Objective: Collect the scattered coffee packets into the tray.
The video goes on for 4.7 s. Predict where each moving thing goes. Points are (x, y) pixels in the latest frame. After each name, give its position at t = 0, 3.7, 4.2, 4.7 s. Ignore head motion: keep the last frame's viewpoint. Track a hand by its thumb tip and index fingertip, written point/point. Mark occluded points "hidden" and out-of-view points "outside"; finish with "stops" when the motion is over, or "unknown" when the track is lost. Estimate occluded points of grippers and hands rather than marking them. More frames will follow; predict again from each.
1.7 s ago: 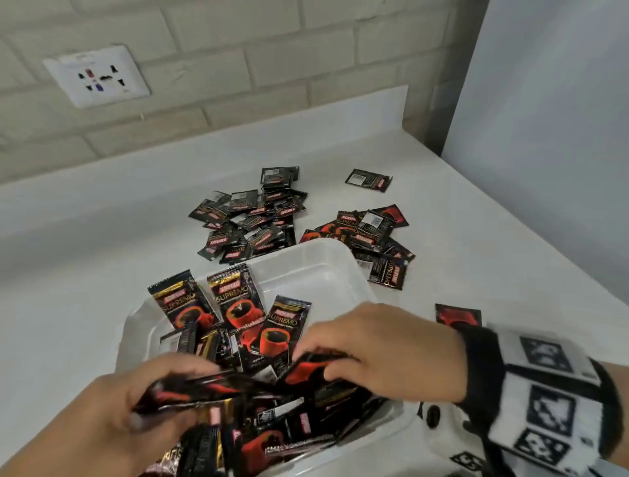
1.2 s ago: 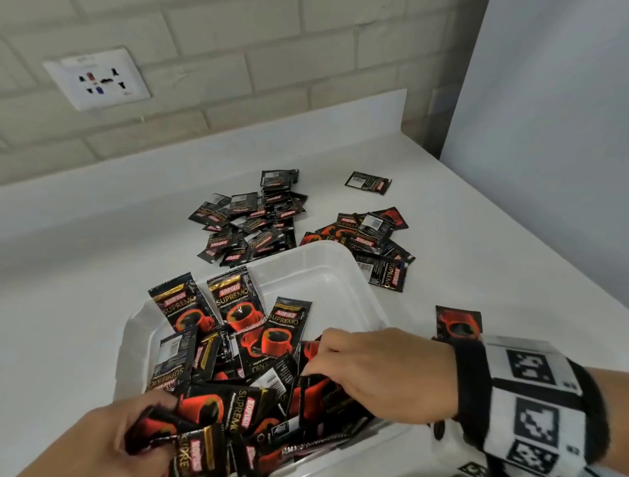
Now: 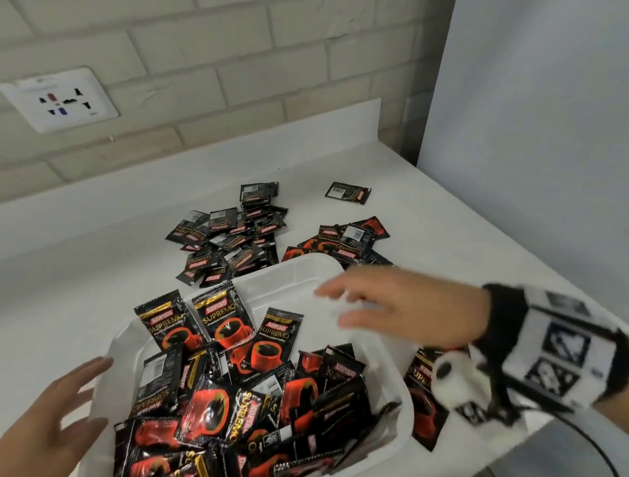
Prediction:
small bunch of Supremo coffee packets: hidden (430, 298) (459, 350) (445, 351)
right hand: (328, 319)/(300, 292) (422, 316)/(423, 295) (461, 372)/(441, 317) (447, 373)/(446, 317)

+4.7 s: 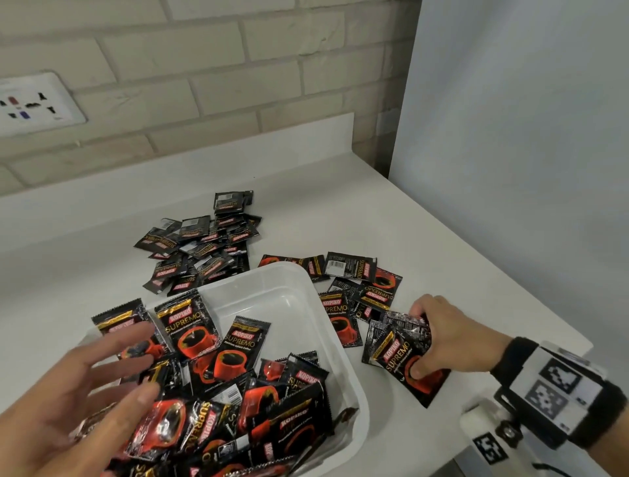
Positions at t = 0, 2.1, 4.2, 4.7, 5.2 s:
small bunch of Supremo coffee packets: (405, 356) (276, 416) (276, 416) hidden hidden
stack of Supremo coffee packets: hidden hidden (258, 271) (237, 370) outside
bunch of black coffee packets: (354, 300) (354, 300) (333, 300) (339, 303) (364, 274)
left hand: (140, 441)/(157, 344) (236, 307)/(263, 265) (291, 249)/(284, 226) unknown
right hand: (408, 378)/(408, 323) (336, 277)/(342, 249) (322, 314)/(327, 280) (327, 315)/(326, 260) (354, 279)/(346, 257)

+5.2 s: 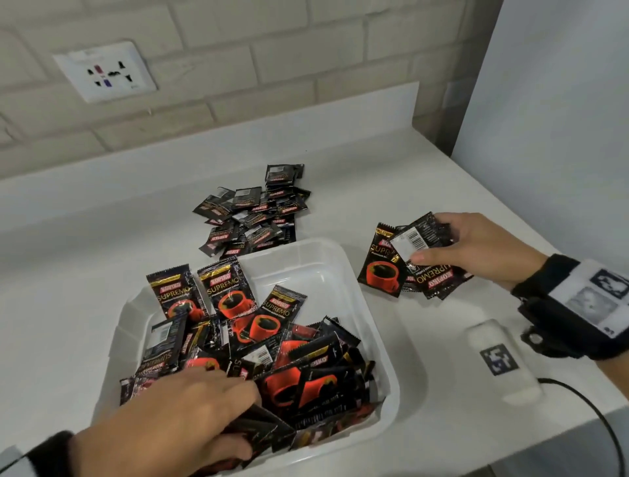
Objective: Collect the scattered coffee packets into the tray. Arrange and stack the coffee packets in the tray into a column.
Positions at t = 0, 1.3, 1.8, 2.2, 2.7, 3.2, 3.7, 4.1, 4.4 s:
stack of Supremo coffee packets: (254, 433) (208, 432) (180, 447) (180, 447) (180, 447) (180, 447) (180, 447) hidden hidden
bunch of black coffee packets: (418, 258) (324, 348) (302, 397) (310, 395) (310, 395) (310, 395) (310, 395) (310, 395) hidden
Supremo coffee packet with red cup: (273, 315) (273, 315) (273, 315) (273, 315) (273, 315) (269, 312) (237, 331) stops
left hand: (270, 394)/(256, 413) (208, 450)/(246, 377) outside/(214, 372) outside/(206, 379) outside/(175, 375) (167, 458)/(180, 381) (164, 434)/(178, 390) (52, 348)/(63, 264) (168, 214)/(169, 190)
right hand: (406, 261)/(399, 238) (305, 365)/(290, 333) (298, 435)/(257, 375) outside/(265, 379) (274, 298)/(278, 293) (255, 281)/(270, 286) (231, 319)/(249, 338) (296, 230)/(293, 235) (310, 190)/(313, 180)

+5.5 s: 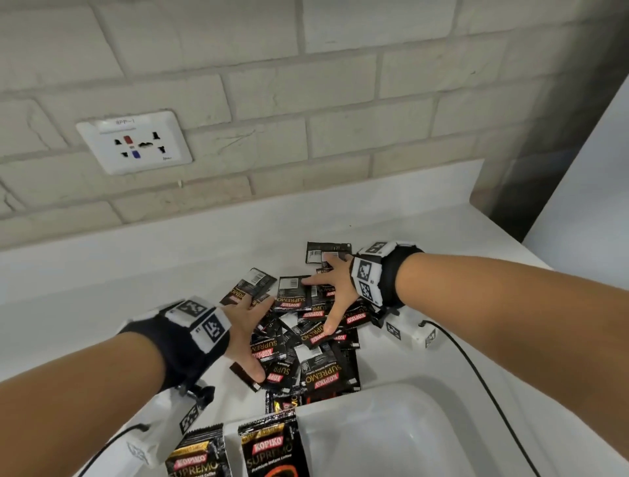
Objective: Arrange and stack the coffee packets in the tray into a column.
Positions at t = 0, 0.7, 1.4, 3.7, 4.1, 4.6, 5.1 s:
large pile of black coffee packets: (300, 329) (380, 350) (406, 369) (497, 433) (512, 453) outside (528, 456)
black Kopiko coffee packet: hidden (389, 271) (389, 271) (385, 265) (477, 314) (477, 314) (483, 323)
left hand: (263, 381)/(277, 294) (313, 379)/(331, 293) (370, 368)/(361, 294) (206, 387)/(215, 385) (213, 374)/(235, 374) (247, 401)/(260, 349) unknown
right hand: (327, 329)/(302, 278) (477, 417)/(430, 338) outside/(492, 399) (372, 297)/(371, 268) (443, 379)/(422, 350) outside/(584, 416) (504, 366)/(479, 339)

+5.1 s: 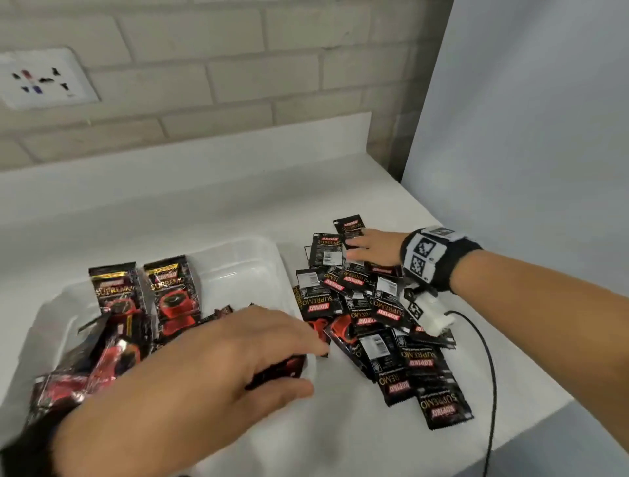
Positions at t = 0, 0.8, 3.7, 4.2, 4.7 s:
large pile of black coffee packets: (369, 310) (373, 328) (338, 296) stops
black Kopiko coffee packet: (350, 230) (357, 247) stops
left hand: (326, 394)/(344, 353) (302, 413)/(312, 347) (243, 360)/(235, 296) unknown
right hand: (354, 253)/(347, 242) (380, 317)/(343, 290) (431, 387)/(430, 344) (433, 402)/(442, 365) unknown

